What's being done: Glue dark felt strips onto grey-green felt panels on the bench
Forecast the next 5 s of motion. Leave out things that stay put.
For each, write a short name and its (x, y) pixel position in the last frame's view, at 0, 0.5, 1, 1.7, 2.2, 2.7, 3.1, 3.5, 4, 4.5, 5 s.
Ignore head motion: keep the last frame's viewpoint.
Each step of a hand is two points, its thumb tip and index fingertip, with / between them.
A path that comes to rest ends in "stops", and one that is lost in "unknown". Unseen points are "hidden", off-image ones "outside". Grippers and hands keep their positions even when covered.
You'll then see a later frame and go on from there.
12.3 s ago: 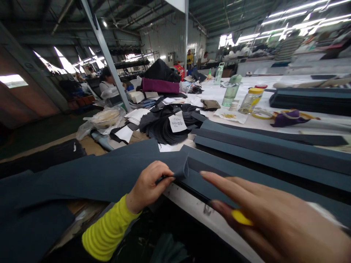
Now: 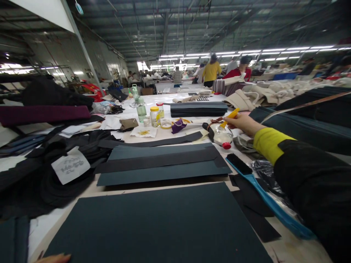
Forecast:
yellow-handled glue brush: (238, 117) (245, 115) (296, 142) (324, 259) outside (303, 253) outside (338, 244) (331, 234) outside outside
short dark felt strip: hidden hidden hidden hidden hidden hidden hidden (254, 206) (254, 206) (278, 235) (248, 239)

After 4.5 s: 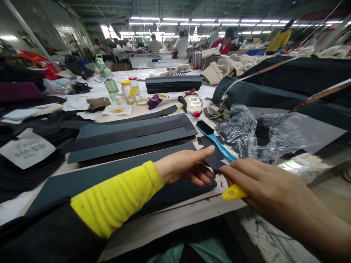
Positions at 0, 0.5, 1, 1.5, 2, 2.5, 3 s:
yellow-handled glue brush: (269, 179) (250, 188) (245, 178) (245, 175) (243, 174) (164, 175) (52, 177)
short dark felt strip: (215, 161) (198, 171) (198, 163) (197, 162) (197, 161) (199, 165) (199, 165)
left hand: (216, 150)/(212, 167) (202, 166)/(200, 166) (193, 152)/(195, 146) (192, 150)/(194, 145) (191, 150)/(194, 143) (196, 183)/(192, 162) (36, 254)/(46, 237)
right hand: (238, 178)/(223, 174) (228, 190)/(211, 182) (223, 179)/(209, 172) (221, 175)/(209, 172) (216, 172)/(207, 171) unknown

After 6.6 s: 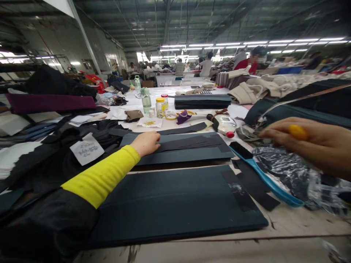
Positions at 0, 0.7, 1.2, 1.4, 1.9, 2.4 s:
yellow-handled glue brush: (293, 132) (202, 131) (239, 108) (303, 141) (255, 188) (259, 196)
long dark felt strip: (175, 145) (179, 143) (192, 139) (187, 148) (195, 205) (199, 198)
left hand: (159, 145)/(159, 143) (168, 149)/(168, 142) (158, 145)/(155, 143) unknown
right hand: (252, 132)/(247, 132) (198, 138)/(201, 136) (217, 119)/(213, 116) (249, 131)/(236, 124) (242, 189)/(236, 174) (247, 193)/(241, 178)

